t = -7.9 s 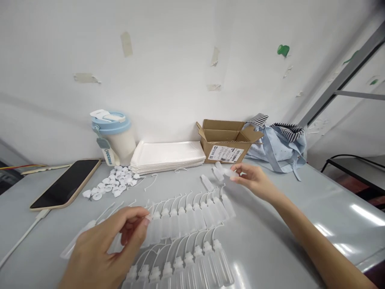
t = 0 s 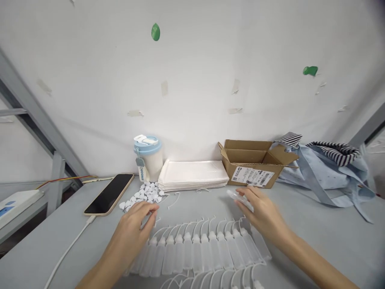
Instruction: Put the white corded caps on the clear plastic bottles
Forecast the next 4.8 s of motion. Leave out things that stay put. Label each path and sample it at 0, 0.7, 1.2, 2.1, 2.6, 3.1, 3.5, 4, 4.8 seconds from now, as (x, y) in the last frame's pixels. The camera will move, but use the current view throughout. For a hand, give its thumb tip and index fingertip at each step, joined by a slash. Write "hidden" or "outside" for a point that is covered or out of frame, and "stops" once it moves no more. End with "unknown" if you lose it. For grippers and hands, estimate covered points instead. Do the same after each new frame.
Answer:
clear plastic bottle: (237, 197) (222, 218) (216, 232) (209, 266) (208, 271) (208, 276) (207, 277) (207, 279) (212, 288)
white cap cord: hidden hidden (168, 222) (182, 274) (186, 277) (188, 269) (187, 260) (188, 258) (189, 264)
left hand: (156, 211)/(159, 213) (173, 196)/(174, 188) (172, 214)/(174, 218) (193, 253)/(196, 265) (198, 275)/(207, 261) (197, 277)/(210, 272) (197, 280)/(206, 287) (197, 281)/(204, 282) (194, 283)/(204, 277)
right hand: (237, 200)/(235, 195) (232, 221)/(223, 215) (227, 235)/(217, 226) (218, 279)/(205, 257) (219, 287)/(200, 253) outside/(201, 255) outside/(205, 248) outside/(205, 249) outside/(212, 279)

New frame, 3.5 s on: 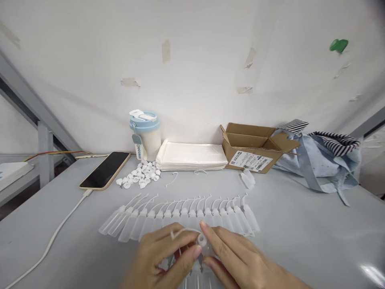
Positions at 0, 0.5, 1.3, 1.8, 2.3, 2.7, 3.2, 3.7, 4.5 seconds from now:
clear plastic bottle: (205, 245) (205, 247) (207, 254) (211, 237) (212, 246) (225, 244) hidden hidden (261, 273)
white cap cord: (185, 230) (186, 229) (186, 234) (194, 242) (208, 201) (216, 195) (266, 240) (259, 239) (249, 237)
clear plastic bottle: hidden hidden hidden hidden hidden (263, 187) (257, 186) (254, 184) (250, 178)
left hand: (195, 247)/(203, 253) (194, 248)/(201, 249) (192, 249)/(202, 245) (193, 256)/(208, 247) (201, 259)/(211, 234) (225, 261)/(236, 240) outside outside/(264, 282) (189, 199)/(183, 186)
right hand: (211, 258)/(205, 222) (213, 259)/(205, 223) (212, 268)/(209, 247) (215, 247)/(214, 233) (222, 247)/(223, 234) (232, 220)/(227, 222) (259, 177)/(251, 179) (257, 176)/(248, 177) (243, 176)/(243, 170)

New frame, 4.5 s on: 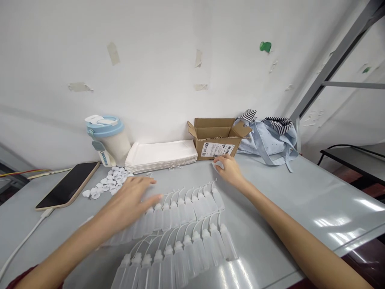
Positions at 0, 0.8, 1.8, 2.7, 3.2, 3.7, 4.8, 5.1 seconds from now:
clear plastic bottle: (218, 165) (218, 165) (174, 208) (173, 215) (174, 216) (179, 208) (175, 224) (198, 217)
white cap cord: hidden hidden (154, 231) (153, 226) (158, 214) (166, 198) (173, 190) (195, 188)
left hand: (160, 194)/(156, 184) (154, 175)/(152, 173) (168, 212)/(166, 231) (169, 214)/(165, 240) (172, 217)/(164, 240) (168, 216)/(167, 232) (172, 232)/(175, 213) (195, 227)/(202, 214)
right hand: (214, 165)/(214, 160) (213, 164)/(214, 159) (182, 214)/(172, 205) (177, 224)/(163, 212) (173, 226)/(169, 211) (180, 218)/(176, 205) (178, 209)/(169, 214) (213, 159)/(207, 161)

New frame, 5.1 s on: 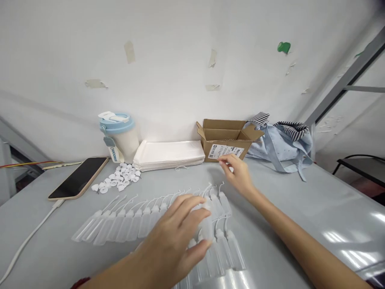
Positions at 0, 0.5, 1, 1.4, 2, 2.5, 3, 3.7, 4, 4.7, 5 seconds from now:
clear plastic bottle: (206, 222) (218, 213) (226, 207) (231, 203) stops
white cap cord: (205, 191) hidden hidden hidden hidden hidden hidden (215, 184) stops
clear plastic bottle: (231, 169) (222, 171) (224, 167) (220, 168) (208, 172) (192, 192) (189, 207) (189, 216) (188, 220) (190, 227) (190, 226)
white cap cord: (180, 167) (180, 167) (180, 167) (180, 167) (181, 172) (183, 179) (173, 200) (192, 202) (192, 202) (180, 220) (165, 227)
left hand: (202, 232)/(211, 219) (235, 213)/(239, 208) (234, 206)/(231, 200) (177, 174)/(177, 168) (184, 175)/(183, 168) (181, 187)/(182, 198) (175, 208)/(176, 214) (173, 230)/(184, 222) (172, 228)/(179, 221) (180, 230)/(175, 237) (178, 228)/(180, 235)
right hand: (221, 162)/(215, 164) (219, 167)/(218, 161) (219, 168)/(218, 161) (219, 170)/(212, 164) (210, 173)/(208, 169) (197, 191)/(208, 193) (190, 209)/(201, 211) (190, 225)/(181, 206) (188, 230)/(183, 210) (186, 230)/(183, 223) (185, 233)/(182, 219)

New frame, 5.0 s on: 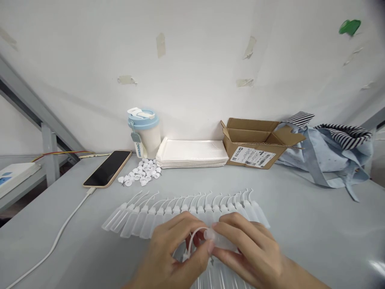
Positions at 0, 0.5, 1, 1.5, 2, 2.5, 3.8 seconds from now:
clear plastic bottle: (219, 238) (218, 235) (226, 200) (225, 200) (219, 209) (219, 227) hidden
white cap cord: (194, 236) (192, 228) (213, 183) (213, 183) (203, 196) (195, 210) (188, 232)
small white cap: hidden hidden (147, 180) (143, 185) (193, 214) (200, 218) (202, 230)
left hand: (207, 239)/(208, 248) (207, 231)/(218, 224) (150, 183)/(154, 184) (145, 184)/(144, 186) (195, 217)/(192, 215) (202, 218)/(199, 219) (202, 237)/(208, 226)
right hand: (216, 247)/(211, 230) (217, 245)/(205, 220) (224, 204)/(222, 194) (223, 201)/(221, 197) (216, 214)/(213, 205) (214, 237)/(208, 217) unknown

